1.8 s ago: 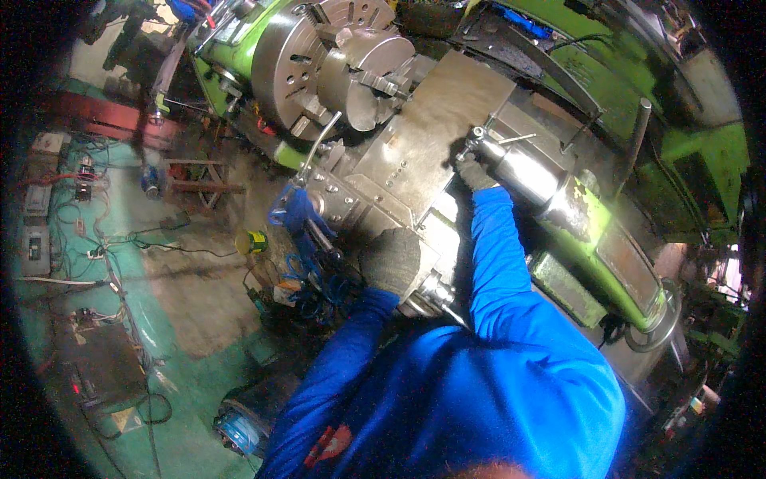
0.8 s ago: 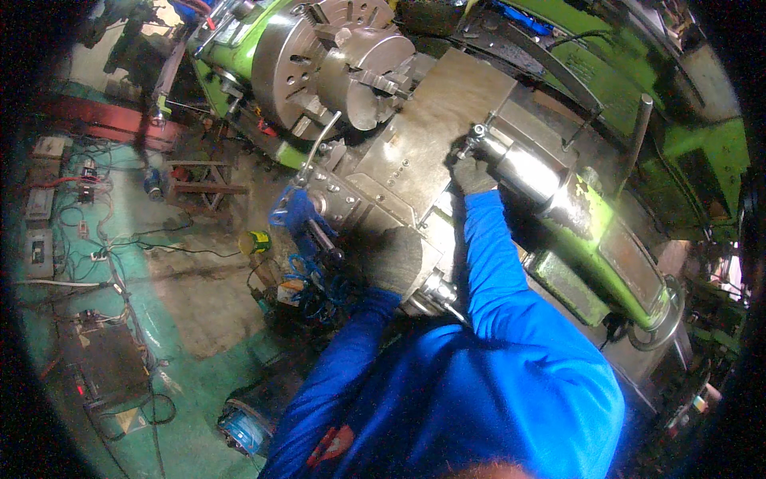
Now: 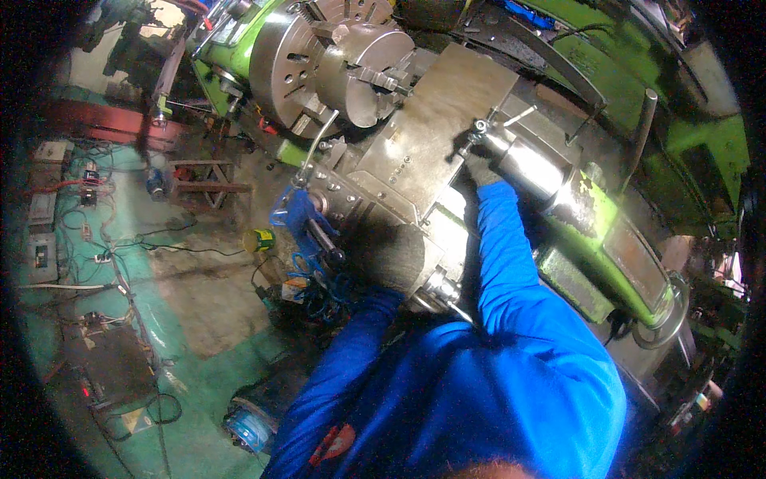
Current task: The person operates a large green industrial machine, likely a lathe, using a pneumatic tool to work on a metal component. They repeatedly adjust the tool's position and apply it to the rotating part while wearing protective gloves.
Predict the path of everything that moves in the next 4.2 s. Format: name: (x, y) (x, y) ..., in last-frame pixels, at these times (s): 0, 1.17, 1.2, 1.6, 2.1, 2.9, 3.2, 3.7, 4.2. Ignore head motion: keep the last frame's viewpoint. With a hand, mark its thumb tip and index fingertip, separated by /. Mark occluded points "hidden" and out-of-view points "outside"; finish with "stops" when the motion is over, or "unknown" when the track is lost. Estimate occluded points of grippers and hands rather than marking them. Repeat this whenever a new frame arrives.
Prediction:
long steel hex key: (515, 119) (435, 119) (432, 120) (429, 152) (452, 165) (493, 189) (436, 168) (458, 103) (497, 108)
right hand: (472, 141)/(469, 141) (453, 138)/(451, 148) (452, 138)/(450, 148) (456, 141)/(452, 141) (460, 142)/(461, 139) (487, 200)/(489, 181) (456, 168)/(448, 163) (457, 138)/(457, 133) (500, 148)/(502, 141)

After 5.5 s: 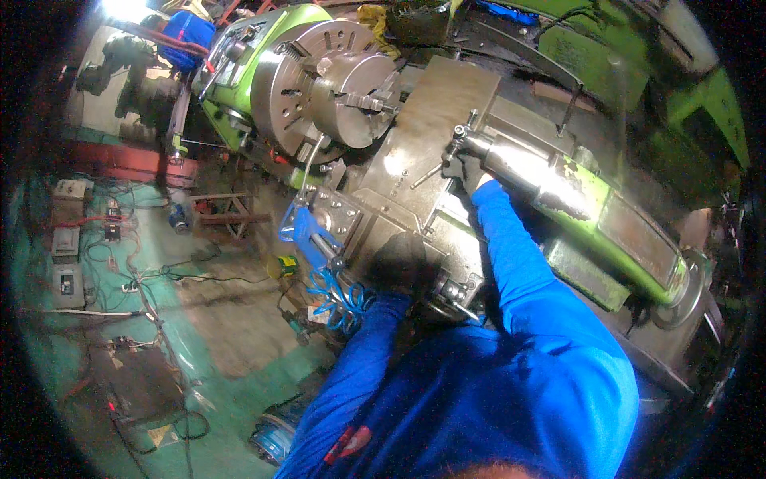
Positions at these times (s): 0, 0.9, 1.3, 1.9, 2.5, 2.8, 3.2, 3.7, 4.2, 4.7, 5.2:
long steel hex key: (429, 175) (434, 159) (453, 201) (417, 249) (434, 260) (445, 221) (443, 153) (461, 122) (464, 116) (455, 111) (449, 109)
left hand: (417, 251)/(412, 252) (421, 240)/(416, 241) (424, 236)/(417, 237) (403, 225)/(415, 220) (418, 245)/(423, 226) (423, 203)/(432, 187) (452, 152)/(449, 143) (455, 112)/(458, 104) (467, 115)/(467, 105) (470, 109)/(456, 99) (464, 110)/(451, 100)
right hand: (456, 153)/(447, 155) (461, 161)/(468, 151) (477, 193)/(476, 193) (585, 120)/(591, 116) (566, 130)/(578, 122) (567, 136)/(580, 127) (567, 135)/(577, 127) (577, 141)/(583, 130) (576, 139)/(588, 123) (572, 135)/(584, 127) (571, 137)/(582, 125)

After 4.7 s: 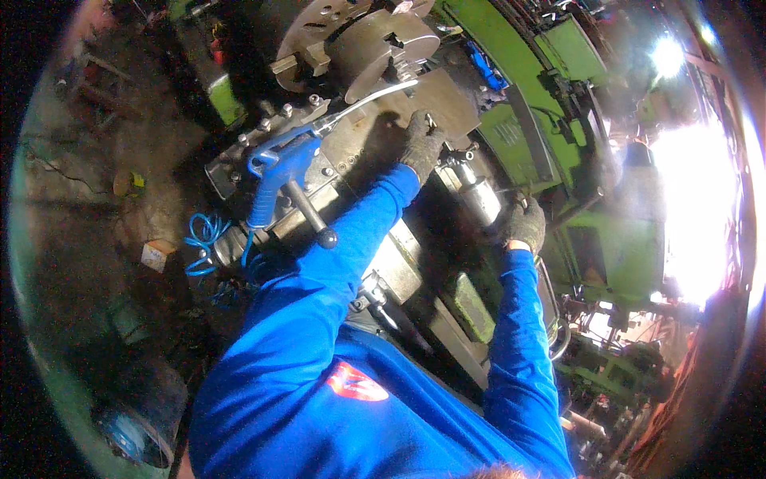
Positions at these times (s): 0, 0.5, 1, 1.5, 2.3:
long steel hex key: (430, 123) (429, 119) (426, 130) (421, 135) (411, 144)
left hand: (447, 130)/(437, 114) (445, 129)/(435, 113) (435, 130)/(432, 122) (367, 162)/(361, 159) (411, 136)/(398, 129)
right hand: (518, 199)/(525, 196) (517, 200)/(525, 195) (515, 197)/(521, 192) (507, 201)/(510, 196) (519, 228)/(522, 222)

